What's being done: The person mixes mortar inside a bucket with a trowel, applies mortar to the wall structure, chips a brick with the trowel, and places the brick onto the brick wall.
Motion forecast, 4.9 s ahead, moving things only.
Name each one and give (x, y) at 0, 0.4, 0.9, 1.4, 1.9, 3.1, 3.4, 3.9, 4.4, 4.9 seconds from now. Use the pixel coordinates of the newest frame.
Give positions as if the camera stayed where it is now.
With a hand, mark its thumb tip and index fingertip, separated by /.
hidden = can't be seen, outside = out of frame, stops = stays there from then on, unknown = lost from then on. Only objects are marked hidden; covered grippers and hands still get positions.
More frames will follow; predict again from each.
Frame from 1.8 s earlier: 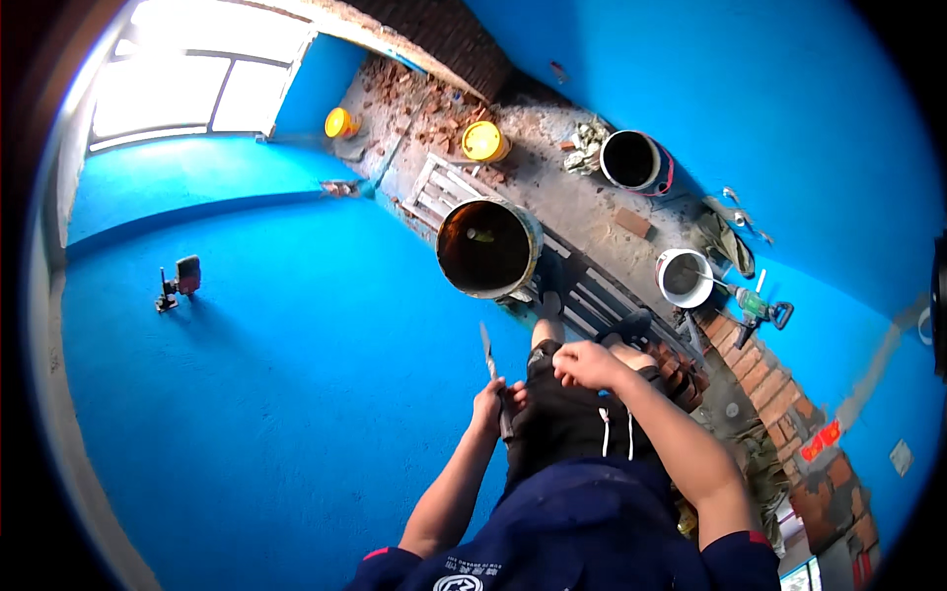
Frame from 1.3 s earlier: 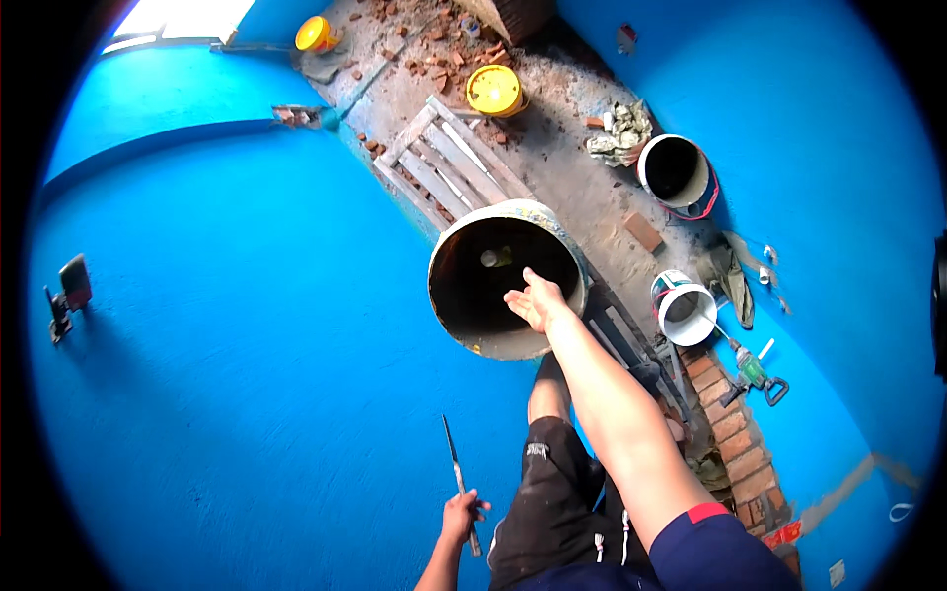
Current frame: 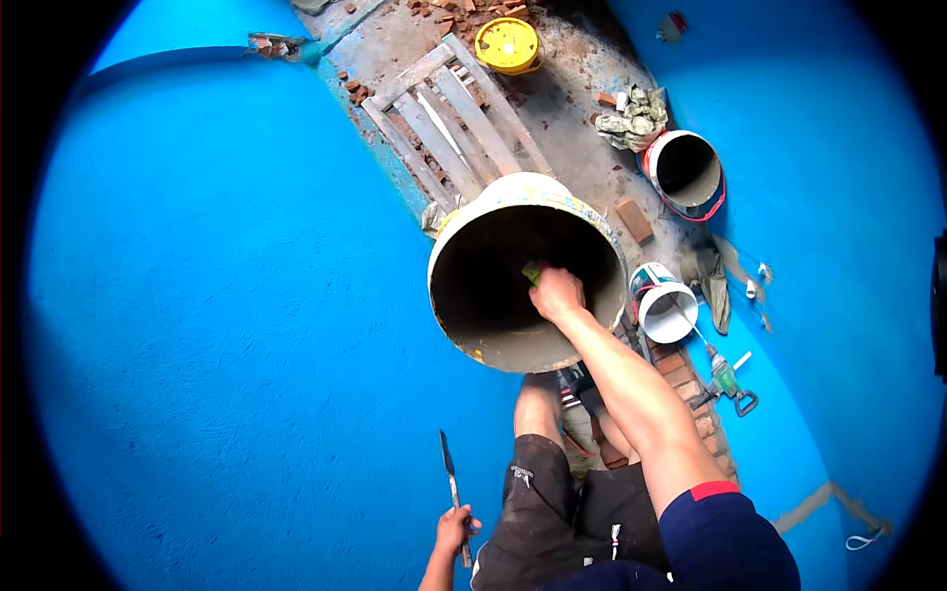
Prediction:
dark steel brick cleaver trowel: (453, 488) (442, 479) (429, 457) (507, 357) (706, 515) outside outside (744, 559) (755, 550) (756, 549)
green-handled mortar trowel: (530, 270) (519, 290) (618, 402) (729, 549) outside outside outside (699, 581) outside outside
left hand: (467, 507)/(468, 516) (455, 498)/(456, 504) (440, 478)/(440, 476) (471, 403)/(461, 389) (677, 537)/(658, 547) outside outside (742, 572)/(740, 584) (751, 562)/(746, 574) (744, 563)/(739, 575)
right hand: (537, 290)/(541, 276) (555, 338)/(561, 318) (610, 458)/(619, 433) (671, 583)/(684, 576) outside outside outside outside outside outside

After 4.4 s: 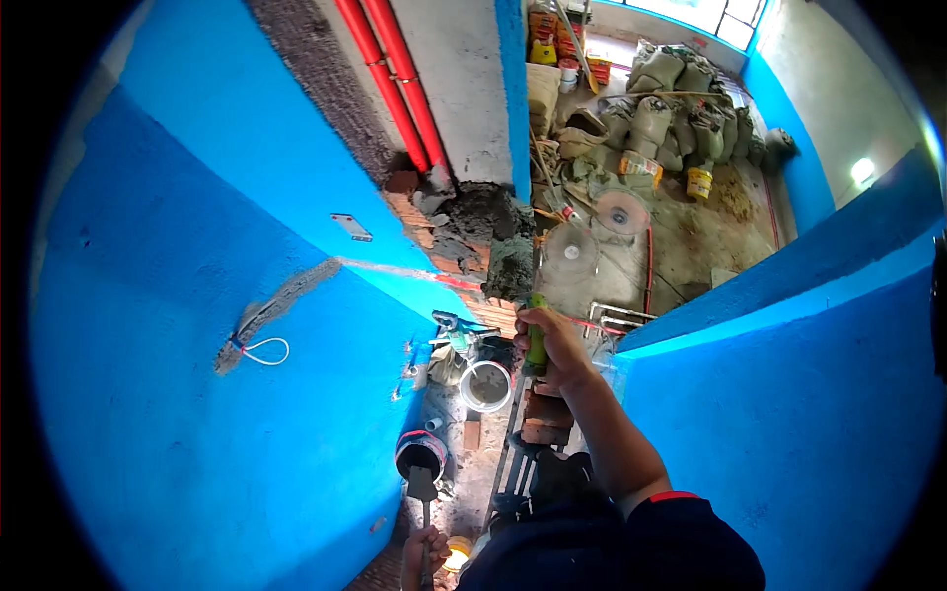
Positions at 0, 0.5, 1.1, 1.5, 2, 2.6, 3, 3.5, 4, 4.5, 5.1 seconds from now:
dark steel brick cleaver trowel: (425, 505) (424, 519) (427, 536) (435, 538) (440, 547) outside outside outside (448, 557) (545, 474) (589, 484)
green-handled mortar trowel: (515, 270) (539, 295) (537, 286) (526, 259) (533, 242) (487, 366) (471, 551) (493, 574) (493, 574) hidden hidden
left hand: (427, 526)/(429, 538) (433, 539)/(435, 549) (441, 554)/(442, 564) (448, 558)/(449, 567) (454, 565)/(457, 574) outside outside outside (471, 564)/(486, 561) (536, 502)/(538, 501) (512, 433)/(505, 431)
right hand: (525, 313)/(525, 314) (551, 359)/(551, 355) (585, 316)/(583, 315) (578, 283)/(582, 281) (574, 279)/(580, 277) (522, 418)/(527, 405) (479, 558)/(476, 547) outside (483, 584)/(488, 584) (548, 510)/(553, 512) (571, 504)/(572, 511)

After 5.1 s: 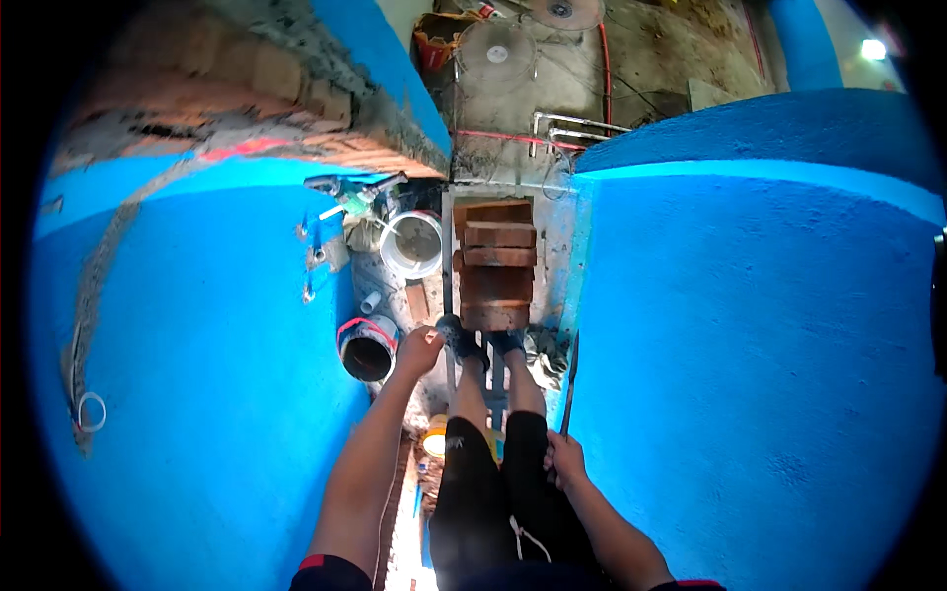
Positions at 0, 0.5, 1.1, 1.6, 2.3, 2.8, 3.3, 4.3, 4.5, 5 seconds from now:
dark steel brick cleaver trowel: (570, 396) (564, 375) (563, 378) (581, 382) (553, 347) (534, 324) (512, 288) (565, 290) (563, 328) (561, 359)
red clay brick: (496, 211) (496, 211) (496, 211) (504, 199) (531, 264) (485, 277) (480, 275) (472, 284) (444, 319) (411, 429)
left hand: (444, 335)/(437, 331) (505, 264)/(515, 216) (503, 276)/(507, 237) (490, 208)/(480, 183) (502, 288)/(503, 271) (470, 282)/(473, 276) (459, 273)/(454, 266) (449, 287)/(446, 277) (417, 326)/(421, 310) (398, 444)/(396, 394)
right hand: (549, 431)/(552, 440) (527, 425)/(526, 433) (528, 423)/(525, 432) (536, 426)/(535, 441) (527, 391)/(532, 391) (530, 342)/(525, 337) (530, 342)/(532, 351) (562, 338)/(559, 357) (558, 376)/(554, 394) (556, 412)/(550, 418)

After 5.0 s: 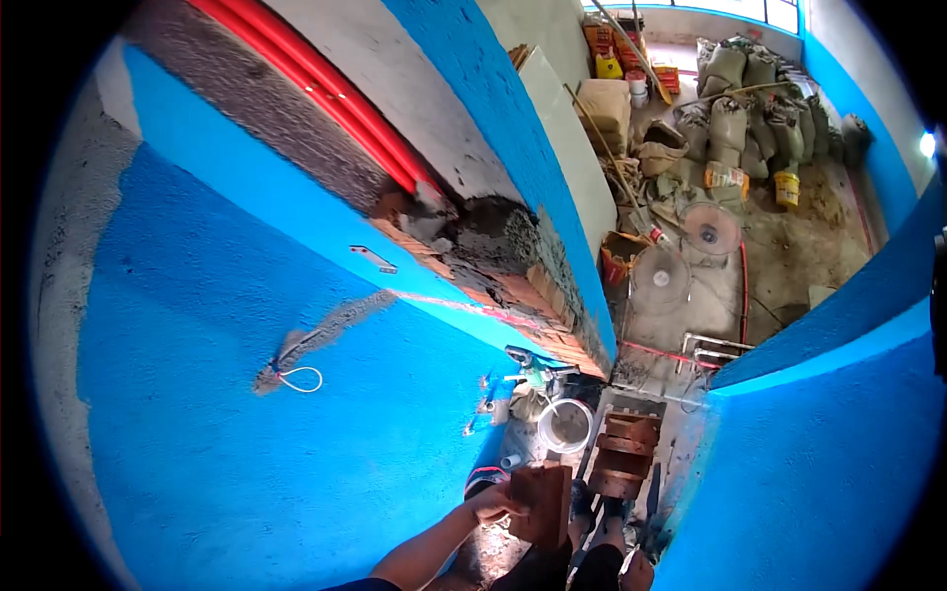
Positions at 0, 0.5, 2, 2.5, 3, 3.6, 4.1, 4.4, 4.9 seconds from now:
dark steel brick cleaver trowel: (651, 510) (668, 504) (678, 475) (668, 496) (688, 508) (729, 495) (744, 536) (704, 543) (719, 571)
red clay brick: (540, 504) (440, 342) (442, 231) (484, 251) (473, 243) (589, 417) (641, 506) (652, 527) (682, 543)
left hand: (524, 513)/(537, 486) (430, 367)/(429, 284) (377, 248)/(408, 207) (429, 259)/(464, 224) (418, 258)/(456, 222) (585, 439)/(597, 406) (618, 496)/(639, 497) (643, 508)/(653, 516) (677, 520)/(681, 534)
right hand: (634, 547)/(628, 554) (652, 556)/(639, 570) (646, 532)/(641, 551) (647, 555)/(644, 572) (654, 564)/(647, 580) (697, 573)/(691, 586) outside outside outside

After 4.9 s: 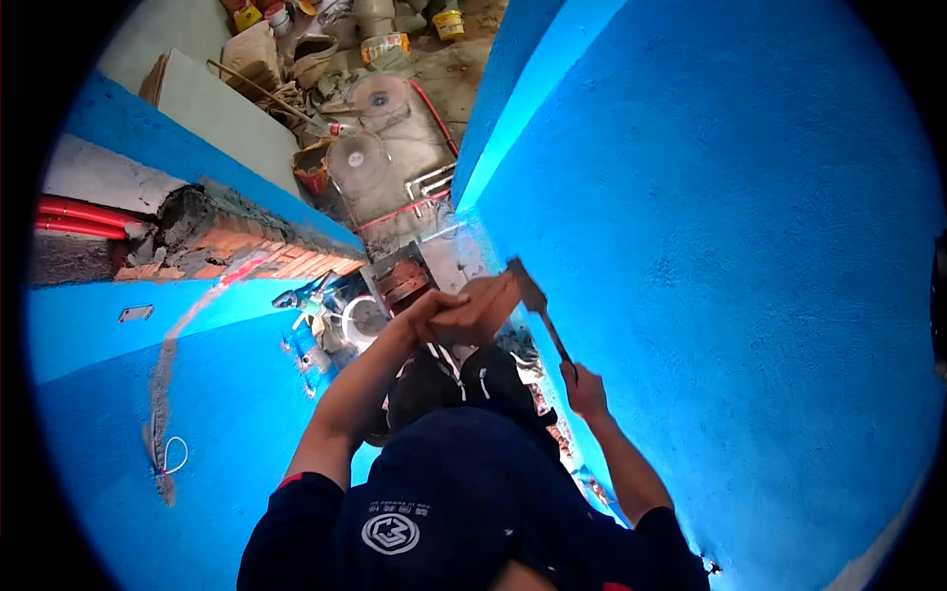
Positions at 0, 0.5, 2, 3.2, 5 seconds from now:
dark steel brick cleaver trowel: (540, 309) (561, 307) (559, 291) (524, 324) (533, 309)
left hand: (460, 298)/(480, 307) (461, 331)/(466, 301) (457, 306)/(457, 293) (485, 327)/(482, 311) (492, 307)/(484, 296)
right hand: (571, 366)/(577, 376) (564, 373)/(568, 382) (562, 361)/(563, 375) (553, 384)/(560, 389) (558, 367)/(563, 379)

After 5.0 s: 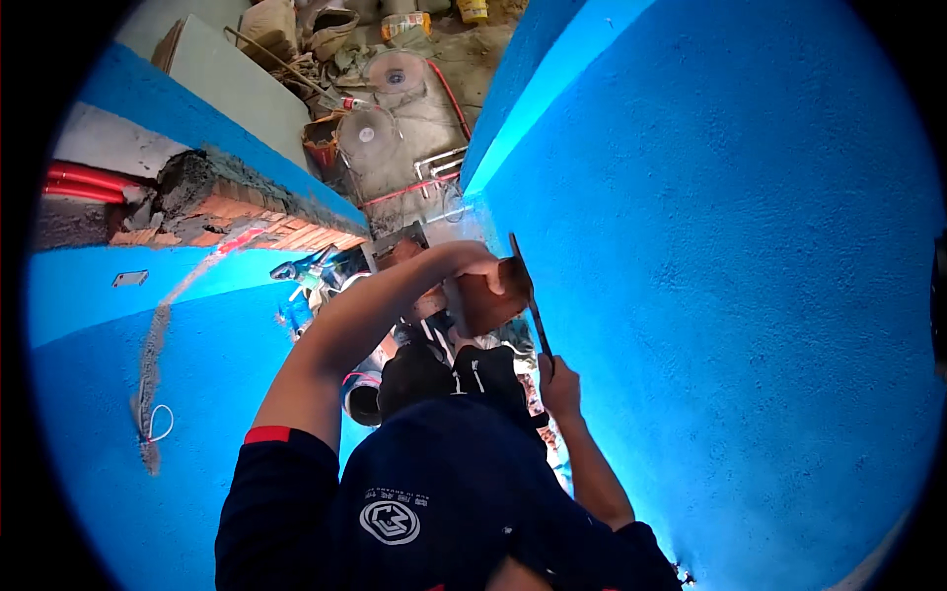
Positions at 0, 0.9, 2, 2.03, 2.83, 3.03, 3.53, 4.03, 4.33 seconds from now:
dark steel brick cleaver trowel: (530, 300) (580, 275) (460, 194) (461, 187) (357, 190) (432, 201) (538, 304) (528, 297) (522, 306)
red clay brick: (490, 297) (456, 283) (423, 284) (417, 283) (338, 307) (192, 227) (169, 184) stops
left hand: (488, 294)/(481, 282) (452, 272)/(468, 261) (404, 284)/(418, 256) (396, 286)/(409, 257) (326, 332)/(312, 288) (195, 250)/(186, 203) (157, 205)/(152, 165) stops
right hand: (550, 361)/(555, 374) (580, 348)/(575, 370) (476, 321)/(471, 295) (464, 315)/(464, 286) (411, 323)/(408, 285) (466, 310)/(471, 280) (532, 359)/(540, 362) (525, 353)/(534, 357) (520, 359)/(528, 365)

